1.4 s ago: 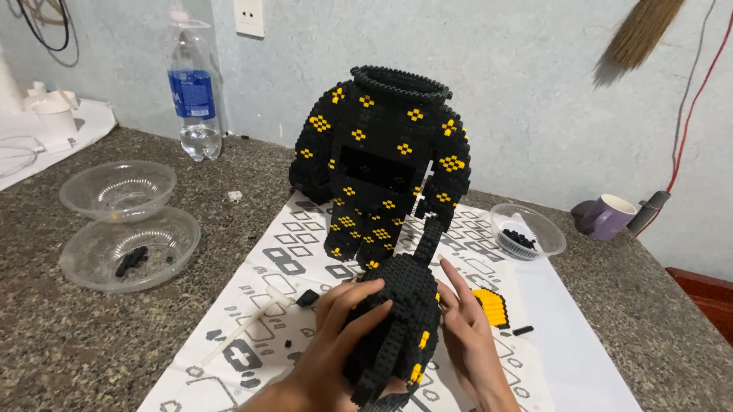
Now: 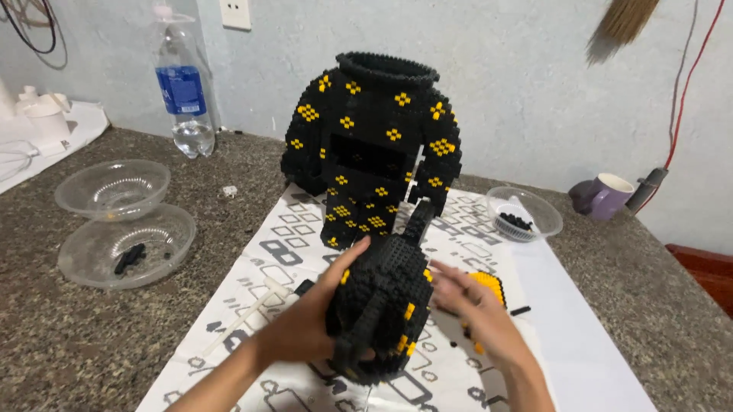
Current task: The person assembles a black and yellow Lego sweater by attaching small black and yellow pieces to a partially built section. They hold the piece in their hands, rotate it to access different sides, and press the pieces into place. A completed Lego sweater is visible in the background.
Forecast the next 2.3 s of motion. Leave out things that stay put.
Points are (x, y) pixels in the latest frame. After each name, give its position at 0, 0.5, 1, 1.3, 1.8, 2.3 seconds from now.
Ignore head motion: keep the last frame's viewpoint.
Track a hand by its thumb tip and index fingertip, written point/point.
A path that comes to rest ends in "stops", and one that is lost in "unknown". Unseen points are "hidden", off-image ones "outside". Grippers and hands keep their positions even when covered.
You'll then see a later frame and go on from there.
black and yellow Lego head with ears: (381, 306) (371, 297) (354, 295) (354, 295) (346, 293) (345, 307)
small black Lego piece: hidden (453, 309) (459, 275) (352, 259) (329, 255) (328, 254)
left hand: (373, 357)/(364, 244) (332, 325)/(346, 239) (277, 263)/(291, 212) (345, 268)/(381, 236) (311, 270)/(325, 248) (304, 255)/(321, 243)
right hand: (439, 285)/(431, 264) (461, 309)/(453, 286) (465, 279)/(472, 244) (370, 252)/(380, 208) (333, 295)/(337, 240) (323, 294)/(348, 237)

